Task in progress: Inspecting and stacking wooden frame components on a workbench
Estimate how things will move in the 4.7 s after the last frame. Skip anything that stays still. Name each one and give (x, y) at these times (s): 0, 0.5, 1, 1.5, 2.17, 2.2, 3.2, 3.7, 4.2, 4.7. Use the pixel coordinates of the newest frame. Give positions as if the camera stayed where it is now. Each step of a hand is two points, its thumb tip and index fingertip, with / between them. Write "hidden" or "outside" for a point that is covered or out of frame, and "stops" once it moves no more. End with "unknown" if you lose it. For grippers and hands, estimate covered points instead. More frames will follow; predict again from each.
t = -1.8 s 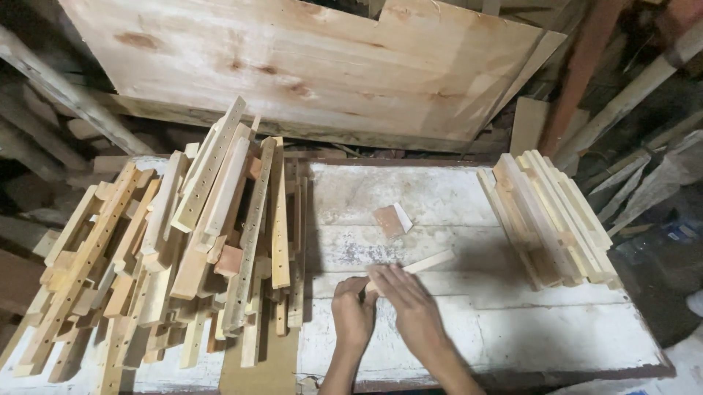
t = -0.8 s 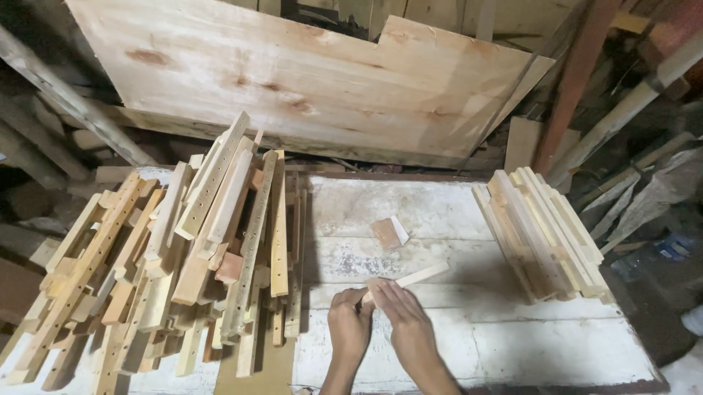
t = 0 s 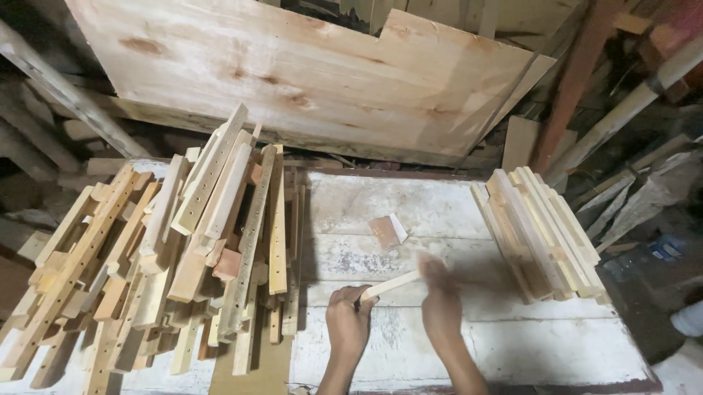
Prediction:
pale wooden frame piece: (403, 280) (403, 280) (402, 280) (405, 280) (486, 246) (495, 241) (508, 222) hidden hidden hidden
small sandpaper sheet: (428, 264) (429, 265) (425, 265) (474, 249) (537, 282) (545, 282) (410, 264) (335, 253) (253, 221) (255, 218)
left hand: (375, 301)/(370, 285) (374, 301)/(368, 284) (375, 300)/(370, 286) (376, 302)/(365, 283) (438, 225)/(434, 217) (450, 217)/(447, 208) (488, 207)/(488, 204) (267, 307)/(274, 293) (209, 264)/(170, 246) (197, 237)/(182, 237)
right hand: (444, 304)/(423, 261) (442, 303)/(418, 256) (440, 306)/(417, 257) (470, 277)/(475, 261) (544, 294)/(536, 314) (553, 293)/(544, 312) (523, 263)/(536, 270) (335, 266)/(332, 247) (252, 224)/(249, 211) (251, 223)/(249, 210)

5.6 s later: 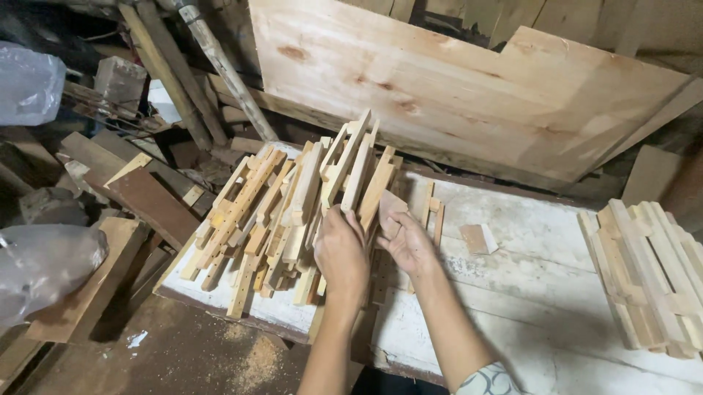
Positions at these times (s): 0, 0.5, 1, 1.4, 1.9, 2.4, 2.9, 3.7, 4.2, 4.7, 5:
brown wooden frame piece: (376, 200) (373, 204) (432, 276) (446, 280) (470, 282) (490, 276) (486, 273) stops
small sandpaper sheet: (392, 212) (398, 209) (460, 267) (470, 273) (492, 290) (544, 309) (474, 273) (457, 263) (472, 267) (497, 261) (472, 257)
left hand: (349, 213)/(340, 211) (353, 222)/(334, 208) (345, 254)/(357, 217) (378, 283)/(399, 245) (441, 290)/(436, 266) (430, 271)/(435, 269) (427, 265)/(433, 272) stops
right hand: (389, 213)/(394, 211) (391, 214)/(390, 207) (451, 265)/(460, 257) (462, 275)/(460, 273) (484, 287)/(480, 280) (537, 307)/(531, 298) (501, 303)/(475, 266) (483, 301)/(459, 256) (491, 288)/(469, 262) (512, 300)/(487, 256) (496, 291)/(475, 253)

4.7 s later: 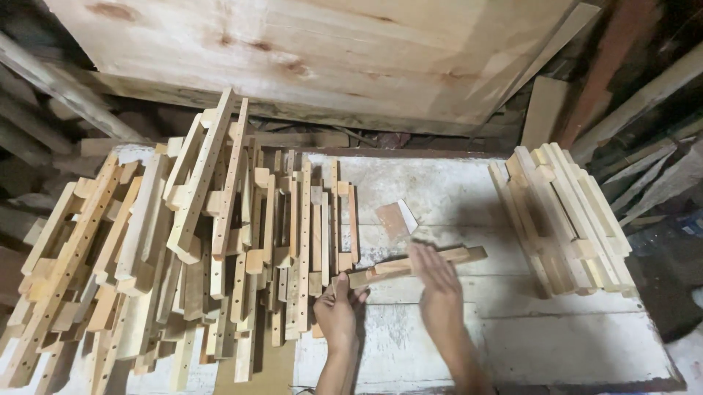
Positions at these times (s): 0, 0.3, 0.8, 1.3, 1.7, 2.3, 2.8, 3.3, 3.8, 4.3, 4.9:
small sandpaper sheet: (421, 253) (395, 256) (384, 263) (386, 262) (386, 264) (414, 256) (426, 246) (422, 250) (437, 251) (451, 246) (461, 244)
right hand: (442, 291)/(410, 252) (425, 287)/(397, 251) (422, 297)/(386, 255) (416, 294)/(386, 259) (424, 303)/(386, 258) (441, 290)/(407, 251) (446, 290)/(415, 248) (445, 288)/(414, 249) (452, 290)/(427, 250) (460, 280)/(440, 245) (464, 280)/(447, 244)

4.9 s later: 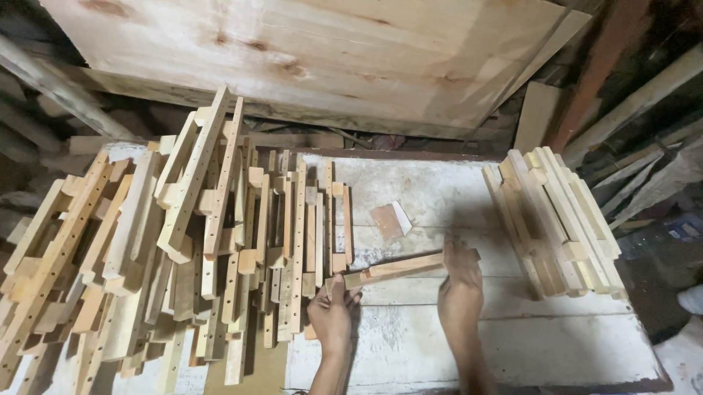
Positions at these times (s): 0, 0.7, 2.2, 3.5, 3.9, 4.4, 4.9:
brown wooden frame piece: (403, 269) (404, 270) (412, 282) (411, 282) (418, 281) (413, 282) (406, 284)
small sandpaper sheet: (455, 245) (378, 263) (461, 284) (419, 292) (376, 279) (379, 278) (460, 264)
right hand: (458, 281)/(442, 244) (404, 293)/(379, 260) (469, 324)/(452, 280) (439, 324)/(411, 291) (418, 310)/(383, 270) (419, 314)/(383, 268) (471, 287)/(460, 259)

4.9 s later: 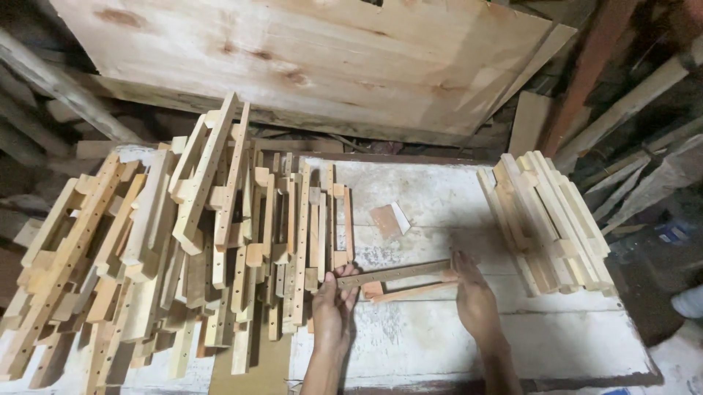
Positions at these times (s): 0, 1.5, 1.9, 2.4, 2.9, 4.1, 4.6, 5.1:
small sandpaper sheet: (456, 260) (374, 267) (376, 267) (414, 258) (445, 249) (382, 267) (373, 274) (363, 282)
left hand: (332, 275)/(349, 264) (338, 273)/(340, 270) (339, 273)/(346, 266) (339, 272)/(347, 265) (338, 271)/(347, 263) (339, 269)/(347, 265) (338, 279)/(347, 264) (331, 295)/(340, 281)
right hand: (466, 282)/(455, 255) (386, 294)/(370, 267) (398, 298)/(381, 260) (419, 277)/(411, 252) (443, 269)/(436, 246) (393, 286)/(383, 258) (521, 270)/(511, 255) (398, 312)/(365, 278)

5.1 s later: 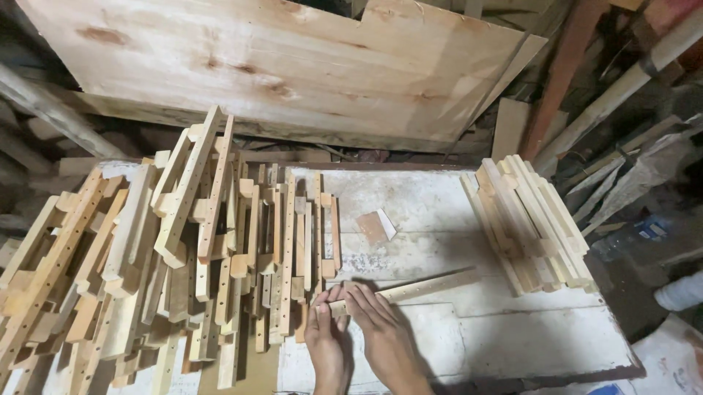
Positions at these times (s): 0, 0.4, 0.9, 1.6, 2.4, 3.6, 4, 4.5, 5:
small sandpaper sheet: (353, 292) (428, 268) (448, 263) (357, 291) (355, 281) (429, 273) (358, 282) (354, 284) (360, 285)
left hand: (322, 306)/(331, 292) (328, 301)/(332, 292) (325, 300)/(334, 290) (326, 299)/(330, 290) (309, 281)/(316, 283) stops
right hand: (389, 321)/(355, 288) (440, 296)/(422, 267) (444, 290)/(439, 268) (382, 317)/(361, 289) (376, 307)/(357, 284) (429, 294)/(422, 275) (378, 310)/(358, 287) (374, 311)/(353, 287) (383, 308)/(363, 285)

